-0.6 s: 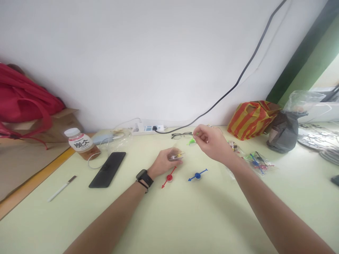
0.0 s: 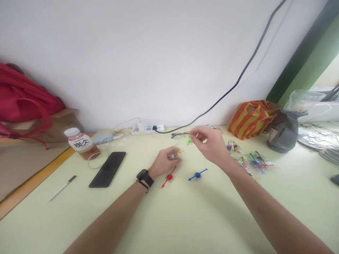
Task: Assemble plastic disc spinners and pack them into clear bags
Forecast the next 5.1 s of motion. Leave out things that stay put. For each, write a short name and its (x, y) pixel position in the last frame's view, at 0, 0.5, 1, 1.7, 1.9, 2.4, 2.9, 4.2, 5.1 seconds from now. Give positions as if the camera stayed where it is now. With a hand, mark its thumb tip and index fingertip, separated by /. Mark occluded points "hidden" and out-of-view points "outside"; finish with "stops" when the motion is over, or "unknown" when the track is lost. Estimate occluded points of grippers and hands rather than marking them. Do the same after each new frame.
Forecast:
clear plastic bag of spinners: (176, 153) (176, 153) (176, 150) (171, 140) (173, 141) (174, 149) (175, 150) (176, 154) (176, 154)
green plastic arrow spinner: (190, 141) (184, 145) (178, 148) (167, 145) (168, 147) (169, 152) (170, 152) (175, 155) (174, 156)
blue plastic arrow spinner: (198, 175) (198, 175) (198, 175) (198, 175) (198, 175) (198, 175) (197, 171) (189, 143) (176, 151)
left hand: (182, 160)/(181, 153) (182, 159)/(181, 153) (182, 157)/(180, 151) (177, 147)/(175, 140) (178, 149)/(177, 142) (181, 155)/(179, 145) (181, 155)/(180, 152) (182, 159)/(181, 158) (183, 160)/(180, 159)
right hand: (192, 135)/(191, 138) (190, 139)/(191, 142) (191, 135)/(191, 137) (183, 150)/(186, 154) (183, 148)/(184, 149) (188, 156)/(191, 158) (202, 173)/(201, 173) (193, 137)/(196, 143) (184, 141)/(185, 146)

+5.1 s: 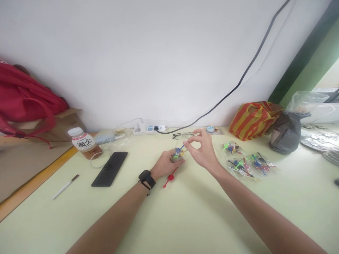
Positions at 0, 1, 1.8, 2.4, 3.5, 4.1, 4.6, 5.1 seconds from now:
left hand: (184, 160)/(181, 160) (183, 161)/(183, 160) (183, 161)/(182, 161) (183, 160)/(181, 160) (183, 158)/(180, 158) (183, 160)/(183, 157) (187, 156)/(187, 156) (184, 144)/(191, 140)
right hand: (185, 142)/(186, 146) (182, 148)/(186, 154) (185, 151)/(195, 161) (185, 143)/(194, 157) (182, 138)/(180, 149) (187, 153)/(186, 152) (187, 152)/(185, 149) (187, 153)/(181, 146)

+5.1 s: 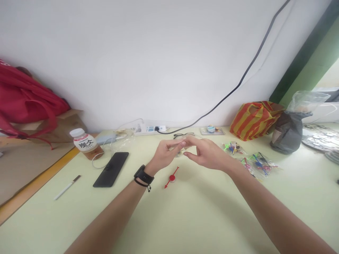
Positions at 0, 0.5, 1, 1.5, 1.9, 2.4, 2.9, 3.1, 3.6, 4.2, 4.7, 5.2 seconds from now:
clear plastic bag of spinners: (179, 150) (179, 149) (181, 150) (180, 150) (178, 143) (170, 139) (168, 150) (168, 151) (169, 152) (182, 153) stops
green plastic arrow spinner: (177, 154) (177, 155) (177, 156) (174, 154) (171, 152) (165, 147) (165, 159) (165, 160) (165, 160) (177, 159) hidden hidden
blue plastic arrow spinner: (180, 151) (179, 150) (182, 153) (180, 153) (177, 150) (170, 144) (170, 154) (169, 154) (170, 155) (183, 158) stops
red plastic arrow spinner: (172, 178) (172, 178) (172, 178) (172, 178) (172, 178) (172, 178) (171, 178) (170, 179) (181, 152) (188, 142) (187, 145) (183, 147)
left hand: (185, 144)/(192, 140) (185, 137)/(192, 132) (188, 139)/(194, 135) (186, 136)/(195, 130) (173, 125)/(181, 122) (158, 123)/(164, 121) (165, 131)/(166, 131) (169, 132)/(169, 129) (166, 138)/(175, 138) (177, 148)/(187, 136) (182, 150)/(195, 139) (187, 153)/(187, 153)
right hand: (188, 153)/(182, 147) (188, 149)/(185, 144) (189, 151)/(189, 152) (187, 153)/(188, 148) (197, 136)/(202, 129) (182, 150)/(181, 155) (177, 175)/(173, 174) (174, 180)/(172, 182) (189, 149)/(183, 154) (194, 141)/(192, 143) (190, 147)/(186, 144) (190, 147)/(190, 150)

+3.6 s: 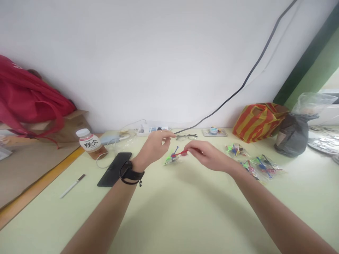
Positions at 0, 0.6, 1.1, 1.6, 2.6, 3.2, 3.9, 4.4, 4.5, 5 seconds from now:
clear plastic bag of spinners: (172, 153) (185, 154) (187, 157) (186, 155) (180, 150) (181, 153) (182, 153) (184, 145) (182, 148) (182, 184)
green plastic arrow spinner: (168, 160) (180, 160) hidden hidden (176, 157) (177, 161) (177, 162) (179, 153) (177, 156) (177, 190)
blue plastic arrow spinner: (173, 155) (186, 159) (188, 159) (186, 157) (181, 154) (184, 158) (184, 158) (185, 151) (183, 153) (183, 186)
red plastic arrow spinner: (184, 153) (192, 143) (191, 146) (187, 148) (177, 152) (179, 156) (181, 157) (182, 148) (180, 150) (178, 182)
left hand: (169, 139)/(178, 138) (180, 149)/(190, 138) (185, 151)/(198, 140) (190, 154)/(190, 154) (184, 140)/(184, 139) (189, 138)/(189, 141) (188, 132)/(186, 137) (178, 125)/(179, 128) (178, 127)/(180, 129) (178, 165)/(180, 165)
right hand: (192, 151)/(186, 154) (198, 142)/(196, 144) (193, 148)/(189, 145) (193, 148)/(193, 151) (192, 148)/(190, 144) (190, 149)/(189, 143) (191, 152)/(191, 144) (197, 136)/(198, 128) (195, 138)/(195, 139) (194, 165)/(196, 169)

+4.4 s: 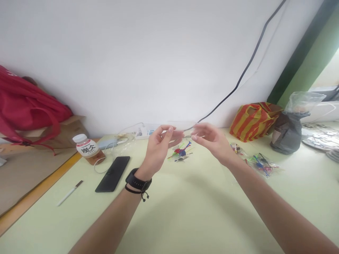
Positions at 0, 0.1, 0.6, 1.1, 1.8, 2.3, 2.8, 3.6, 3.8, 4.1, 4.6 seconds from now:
clear plastic bag of spinners: (181, 147) (180, 150) (180, 187) (179, 200) (179, 197) (181, 195) (182, 191) (182, 189) (181, 188) (182, 191) (182, 201)
green plastic arrow spinner: (176, 155) (174, 158) (175, 193) (173, 208) (173, 202) (175, 199) (177, 195) (176, 193) (176, 190) (176, 195) (177, 204)
blue plastic arrow spinner: (182, 152) (181, 155) (182, 188) (181, 198) (180, 195) (181, 193) (183, 189) (182, 187) (183, 186) (181, 189) (183, 198)
red plastic arrow spinner: (177, 150) (176, 152) (176, 183) (175, 194) (174, 190) (176, 189) (177, 186) (177, 183) (177, 181) (177, 185) (177, 193)
left hand: (174, 127)/(176, 130) (174, 129)/(176, 131) (176, 167)/(178, 167) (171, 173)/(173, 168) (174, 173)/(173, 166) (170, 172)/(173, 172) (174, 174)/(174, 173) (173, 173)/(174, 171) (171, 173)/(173, 175) (175, 174)/(177, 177) (183, 183)/(181, 188)
right hand: (193, 138)/(194, 130) (191, 139)/(192, 141) (192, 167)/(194, 170) (191, 174)/(188, 172) (190, 174)/(187, 168) (194, 173)/(190, 174) (191, 171)/(190, 172) (192, 172)/(191, 174) (194, 172)/(191, 174) (192, 176)/(190, 172) (185, 182)/(188, 188)

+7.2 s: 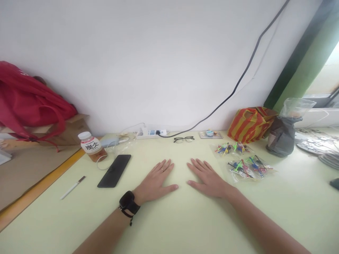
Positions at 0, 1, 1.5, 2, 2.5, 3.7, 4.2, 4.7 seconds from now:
clear plastic bag of spinners: (223, 150) (223, 150) (223, 150) (223, 150) (223, 150) (223, 150) (223, 150) (216, 152)
green plastic arrow spinner: (228, 148) (228, 148) (228, 148) (228, 148) (228, 148) (228, 148) (228, 148) (218, 151)
left hand: (176, 187)/(175, 165) (177, 187)/(176, 165) (178, 191)/(177, 166) (181, 195)/(182, 169) unknown

